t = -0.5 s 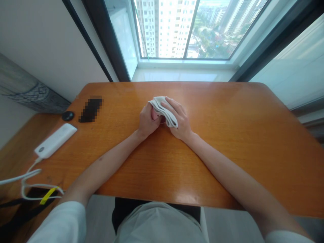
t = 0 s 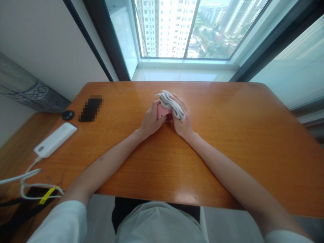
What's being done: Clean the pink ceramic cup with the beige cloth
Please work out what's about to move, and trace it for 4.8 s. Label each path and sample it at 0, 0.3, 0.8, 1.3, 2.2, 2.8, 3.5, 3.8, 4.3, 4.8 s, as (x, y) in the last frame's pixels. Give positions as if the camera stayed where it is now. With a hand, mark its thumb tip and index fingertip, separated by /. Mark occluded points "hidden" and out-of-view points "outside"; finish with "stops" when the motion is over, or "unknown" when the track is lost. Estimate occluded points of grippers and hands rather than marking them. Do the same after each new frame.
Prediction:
pink ceramic cup: (165, 111) (160, 113) (167, 111) (171, 109) (167, 110) (165, 111) (163, 113) (168, 110) (167, 111) (166, 111)
folded beige cloth: (172, 105) (169, 108) (173, 105) (185, 100) (174, 104) (166, 108) (169, 108) (182, 101) (167, 110) (163, 113)
left hand: (167, 114)/(162, 104) (167, 115)/(162, 106) (171, 117)/(164, 106) (172, 117)/(165, 104) (170, 115)/(166, 103) (168, 114)/(167, 104) (171, 117)/(165, 105) (172, 117)/(165, 104) (169, 117)/(165, 111) unknown
right hand: (173, 111)/(168, 98) (169, 116)/(165, 101) (174, 111)/(170, 96) (183, 103)/(178, 94) (172, 112)/(172, 95) (164, 119)/(160, 105) (169, 116)/(166, 101) (179, 104)/(174, 101) (166, 120)/(163, 105) (161, 124)/(157, 108)

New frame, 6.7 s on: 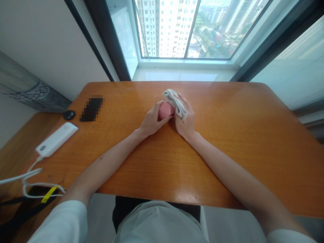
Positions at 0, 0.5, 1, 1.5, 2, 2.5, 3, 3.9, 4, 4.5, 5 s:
pink ceramic cup: (167, 111) (161, 114) (169, 109) (162, 113) (163, 112) (167, 109) (169, 108) (169, 108) (163, 109) (166, 108) (168, 107)
folded beige cloth: (176, 103) (169, 109) (184, 100) (169, 108) (169, 106) (179, 101) (185, 99) (185, 99) (170, 105) (164, 110) (185, 99)
right hand: (176, 110)/(172, 96) (168, 118)/(164, 102) (182, 101)/(175, 103) (170, 115)/(166, 100) (170, 114)/(165, 101) (178, 104)/(172, 99) (182, 101)/(173, 101) (184, 100)/(175, 103) (170, 112)/(166, 104) (164, 119)/(160, 104) (183, 99)/(176, 105)

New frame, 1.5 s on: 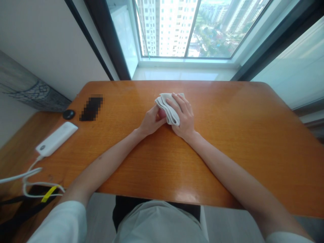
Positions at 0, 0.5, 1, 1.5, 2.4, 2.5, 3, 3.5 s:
pink ceramic cup: (162, 113) (163, 112) (167, 108) (169, 107) (169, 107) (163, 109) (166, 108) (168, 107)
folded beige cloth: (169, 107) (169, 106) (180, 100) (185, 99) (185, 99) (171, 105) (164, 110) (185, 98)
right hand: (170, 114)/(167, 100) (170, 113)/(166, 101) (178, 104)/(172, 99) (183, 101)/(173, 101) (184, 100)/(175, 103) (170, 112)/(166, 103) (165, 119)/(160, 104) (183, 99)/(176, 104)

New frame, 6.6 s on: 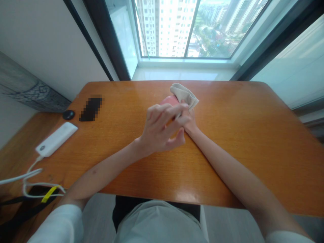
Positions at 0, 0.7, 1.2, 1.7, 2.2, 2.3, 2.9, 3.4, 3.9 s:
pink ceramic cup: (170, 102) (157, 109) hidden hidden hidden hidden hidden hidden (166, 110)
folded beige cloth: (185, 97) (166, 107) (164, 112) (164, 112) (164, 112) (164, 112) (164, 112) (165, 111) (181, 100)
left hand: (181, 135)/(183, 123) (164, 111)/(160, 103) (167, 114)/(164, 111) (167, 114)/(165, 110) (167, 114)/(165, 109) (167, 115)/(166, 110) (166, 115)/(166, 109) (167, 115)/(166, 110) (170, 119)/(162, 109)
right hand: (183, 98)/(176, 106) (166, 116)/(163, 99) (161, 123)/(155, 108) (160, 124)/(154, 109) (161, 123)/(155, 109) (161, 123)/(155, 109) (162, 122)/(155, 109) (162, 122)/(155, 109) (182, 102)/(177, 97)

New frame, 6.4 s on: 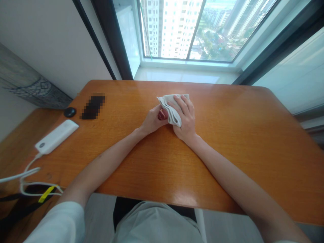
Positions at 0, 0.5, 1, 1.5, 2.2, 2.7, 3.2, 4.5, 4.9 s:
pink ceramic cup: (164, 114) (171, 108) (172, 108) (172, 108) (171, 111) (160, 116) hidden (166, 112) (166, 110)
folded beige cloth: (173, 108) (189, 101) (190, 101) (190, 101) (185, 102) (169, 110) (166, 112) (176, 105) (181, 101)
left hand: (171, 119)/(167, 113) (173, 119)/(167, 106) (173, 120)/(167, 106) (174, 119)/(167, 105) (174, 124)/(168, 111) (171, 119)/(167, 106) (168, 116)/(165, 116) (171, 117)/(166, 107) (169, 115)/(164, 104)
right hand: (172, 117)/(167, 103) (188, 100)/(183, 108) (189, 100)/(183, 109) (189, 100)/(183, 108) (185, 106)/(180, 102) (169, 119)/(166, 103) (165, 121)/(162, 106) (177, 112)/(174, 97) (180, 104)/(175, 106)

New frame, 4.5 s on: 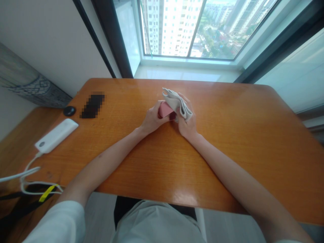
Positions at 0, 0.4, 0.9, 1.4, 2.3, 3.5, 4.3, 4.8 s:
folded beige cloth: (177, 103) (181, 100) (180, 98) (164, 108) (179, 98) (177, 100) (164, 107) (166, 105)
left hand: (172, 116)/(167, 105) (170, 113)/(165, 102) (168, 112)/(162, 102) (168, 109)/(165, 104) (167, 111)/(163, 100) (171, 115)/(166, 99) (165, 112)/(164, 106) (166, 111)/(166, 106)
right hand: (178, 110)/(175, 96) (181, 103)/(176, 105) (181, 97)/(175, 103) (160, 119)/(152, 103) (177, 99)/(172, 101) (176, 106)/(176, 91) (160, 117)/(155, 99) (163, 115)/(159, 99)

